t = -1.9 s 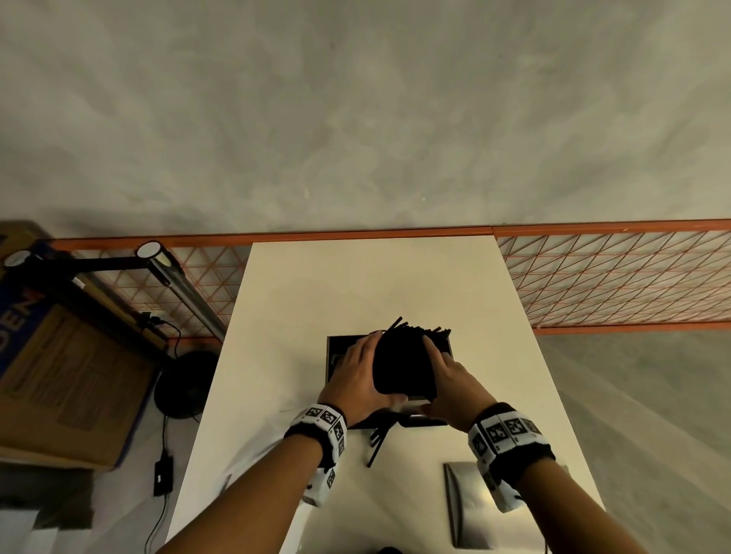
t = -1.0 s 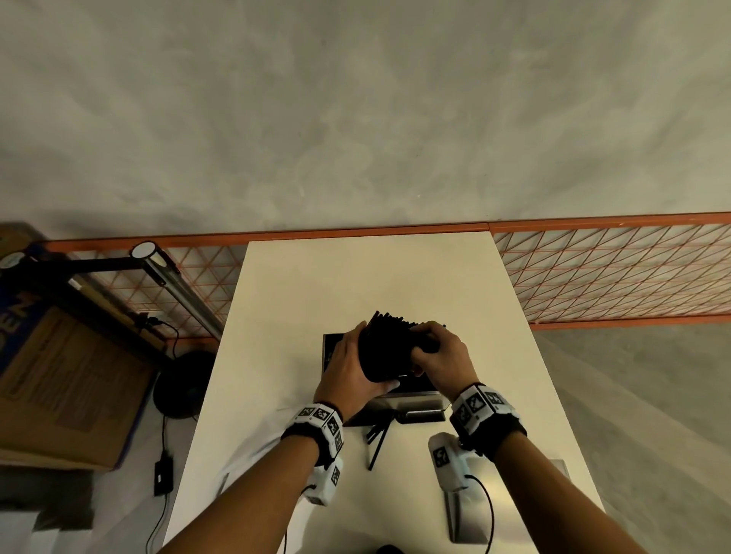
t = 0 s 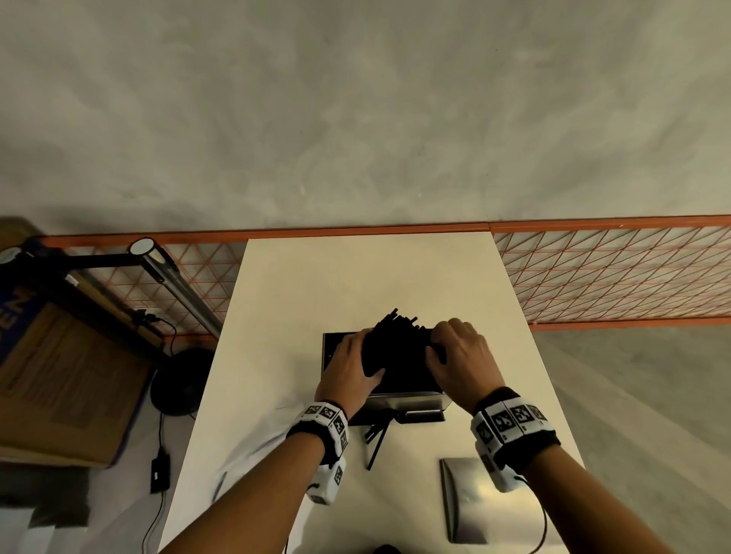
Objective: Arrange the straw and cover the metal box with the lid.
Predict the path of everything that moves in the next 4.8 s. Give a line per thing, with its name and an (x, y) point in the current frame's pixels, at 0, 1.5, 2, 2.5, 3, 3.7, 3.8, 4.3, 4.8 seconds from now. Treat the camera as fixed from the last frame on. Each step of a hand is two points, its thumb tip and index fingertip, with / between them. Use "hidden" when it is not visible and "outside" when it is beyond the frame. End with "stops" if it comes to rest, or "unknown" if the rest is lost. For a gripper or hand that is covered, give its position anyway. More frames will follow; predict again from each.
large bundle of black straws: (399, 347) (418, 358) (420, 352) (417, 332) (415, 327) (410, 330) (411, 331) (415, 339) (414, 328)
small handful of black straws: (377, 439) (377, 439) (376, 437) (376, 421) (386, 397) (393, 397) (393, 397) (390, 409) (388, 415)
left hand: (383, 368)/(368, 330) (395, 404)/(381, 337) (387, 397)/(387, 337) (387, 375)/(385, 327) (385, 368)/(385, 326) (386, 377)/(387, 336) (388, 378)/(388, 337) (390, 383)/(389, 341) (387, 364)/(382, 330)
right hand: (429, 349)/(435, 347) (392, 428)/(391, 435) (372, 406)/(381, 411) (367, 398)/(373, 402) (376, 393)/(370, 413) (389, 399)/(386, 413) (391, 400)/(389, 411) (376, 427)/(376, 433) (370, 452)/(370, 459)

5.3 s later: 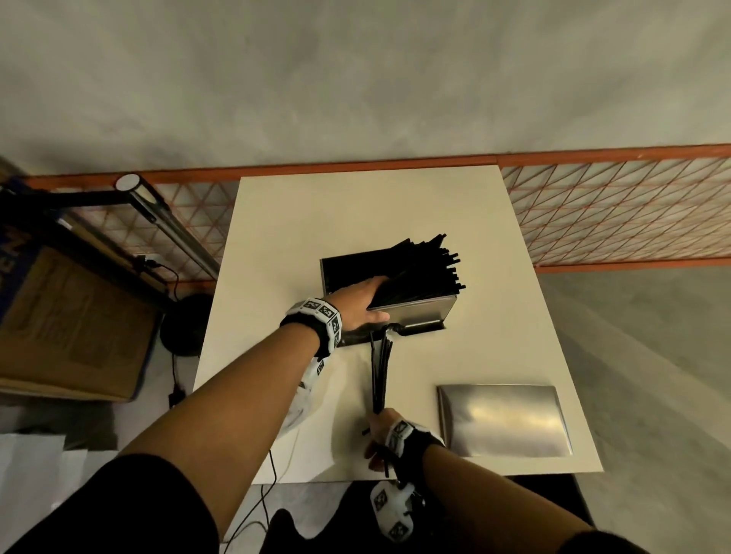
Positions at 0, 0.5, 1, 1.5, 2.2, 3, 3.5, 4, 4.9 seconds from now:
large bundle of black straws: (416, 272) (406, 287) (406, 287) (399, 292) (418, 285) (400, 279) (408, 283) stops
small handful of black straws: (379, 379) (402, 385) (412, 378) hidden hidden hidden hidden hidden hidden
left hand: (389, 316)/(388, 278) (370, 320)/(368, 297) (354, 328)/(361, 326) (392, 290)/(380, 259) (398, 292)/(389, 279) (394, 288)/(370, 268) (405, 324)/(376, 259) (404, 330)/(384, 267) (403, 325)/(379, 261)
right hand: (368, 421)/(366, 442) (413, 425)/(419, 437) (464, 373)/(470, 371) (452, 296)/(452, 289) (418, 257)/(423, 256) (424, 261)/(421, 257) (427, 266)/(426, 268) (419, 288)/(420, 280) (427, 279)/(417, 279)

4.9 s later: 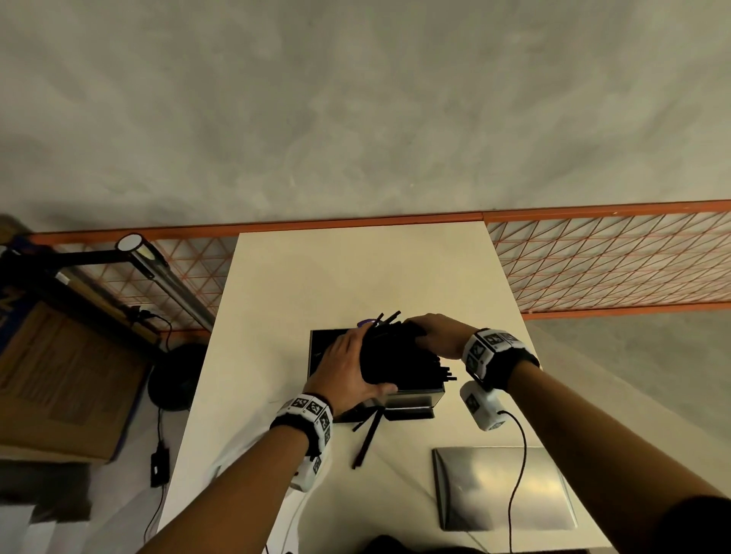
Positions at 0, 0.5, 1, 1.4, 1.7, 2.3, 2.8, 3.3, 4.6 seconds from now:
large bundle of black straws: (400, 355) (396, 356) (404, 351) (399, 351) (401, 351) (388, 355) (390, 358) (381, 358) (397, 327)
left hand: (395, 387)/(371, 322) (394, 383)/(378, 326) (394, 381)/(378, 323) (394, 382)/(377, 323) (395, 382)/(375, 323) (398, 385)/(379, 331) (402, 397)/(383, 329) (387, 405)/(376, 326) (383, 367)/(374, 304)
right hand: (418, 340)/(408, 340) (413, 341)/(409, 336) (435, 321)/(429, 322) (433, 320)/(423, 323) (447, 312)/(433, 316) (412, 332)/(414, 325) (404, 341)/(407, 330) (390, 346)/(398, 323) (357, 430)/(351, 436)

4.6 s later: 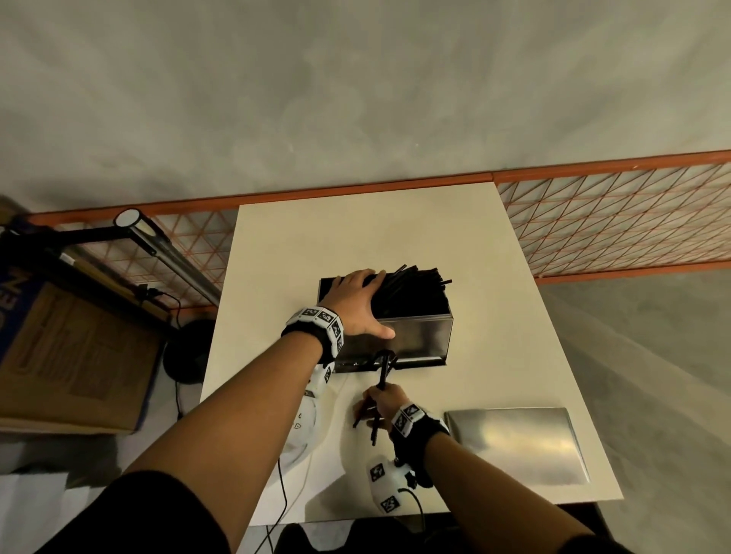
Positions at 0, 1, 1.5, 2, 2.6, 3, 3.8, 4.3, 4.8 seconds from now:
large bundle of black straws: (405, 294) (406, 319) (387, 324) (401, 320) (396, 322) (400, 325) (390, 328) (384, 332) (386, 346)
open metal box: (386, 320) (386, 320) (386, 320) (386, 320) (386, 320) (386, 320) (386, 320) (385, 339) (385, 349)
few loose black straws: (379, 400) (406, 365) hidden hidden hidden hidden hidden hidden hidden
left hand: (393, 334)/(381, 271) (396, 365)/(381, 291) (393, 355)/(383, 294) (407, 356)/(379, 294) (382, 353)/(386, 298) (376, 339)/(406, 295) (396, 370)/(389, 313) (400, 381)/(385, 332) (400, 385)/(383, 342)
right hand: (369, 396)/(363, 402) (434, 346)/(433, 341) (392, 306)/(401, 307) (425, 290)/(422, 282) (420, 293)/(422, 279) (429, 290)/(421, 284) (402, 290)/(401, 287) (386, 358)/(400, 345) (396, 333)/(403, 333)

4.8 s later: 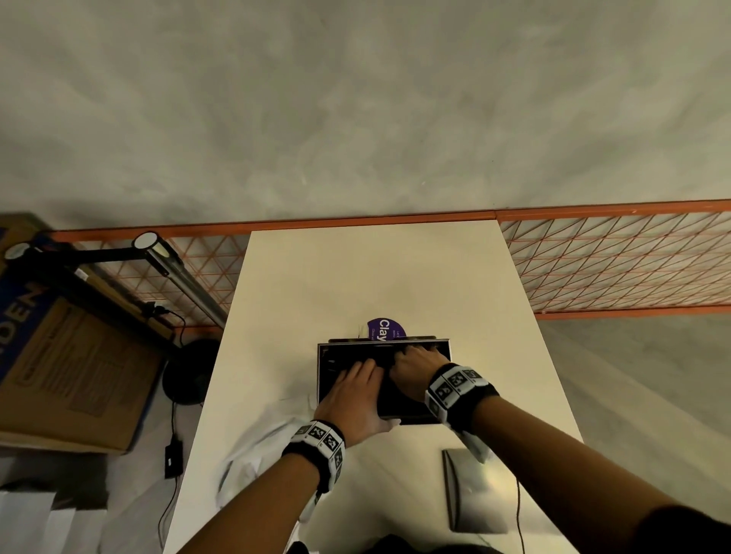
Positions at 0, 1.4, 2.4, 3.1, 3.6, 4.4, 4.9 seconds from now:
large bundle of black straws: (386, 379) (393, 384) (393, 380) (392, 366) (400, 356) (405, 337) (404, 334)
left hand: (399, 419)/(384, 375) (398, 417)/(384, 379) (400, 416)/(382, 375) (402, 404)/(383, 362) (406, 389)/(383, 348) (413, 371)/(382, 310) (411, 339)/(398, 311)
right hand: (397, 367)/(404, 367) (378, 366)/(371, 350) (420, 367)/(427, 372) (397, 362)/(388, 350) (436, 348)/(420, 341) (446, 323)/(431, 312) (433, 328)/(426, 320)

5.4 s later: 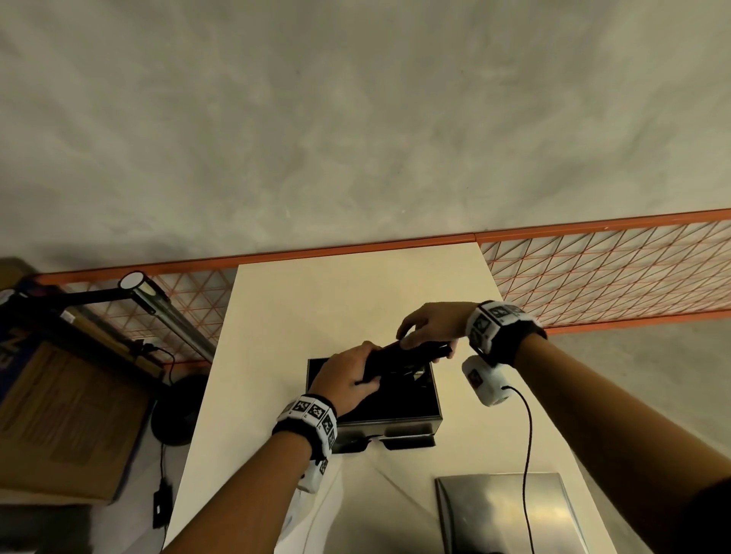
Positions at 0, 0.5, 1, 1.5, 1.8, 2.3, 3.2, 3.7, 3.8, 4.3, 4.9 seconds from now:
large bundle of black straws: (395, 363) (398, 365) (400, 375) (375, 385) (376, 388) (387, 387) (378, 389) (373, 394) (374, 397) (373, 403) (372, 409)
left hand: (381, 377)/(381, 355) (391, 369)/(400, 324) (399, 385)/(395, 347) (364, 412)/(360, 359) (370, 415)/(372, 360) (366, 397)/(386, 355) (384, 430)/(374, 366) (384, 440)/(370, 383) (385, 444)/(371, 388) (385, 449)/(372, 391) (388, 452)/(368, 387)
right hand: (400, 345)/(400, 342) (402, 326)/(396, 353) (421, 333)/(405, 344) (399, 361)/(396, 357) (394, 363)/(392, 359) (413, 357)/(414, 348) (390, 377)/(391, 376) (380, 404)/(391, 385) (380, 410)/(392, 393) (374, 414)/(387, 407) (373, 410)/(380, 405)

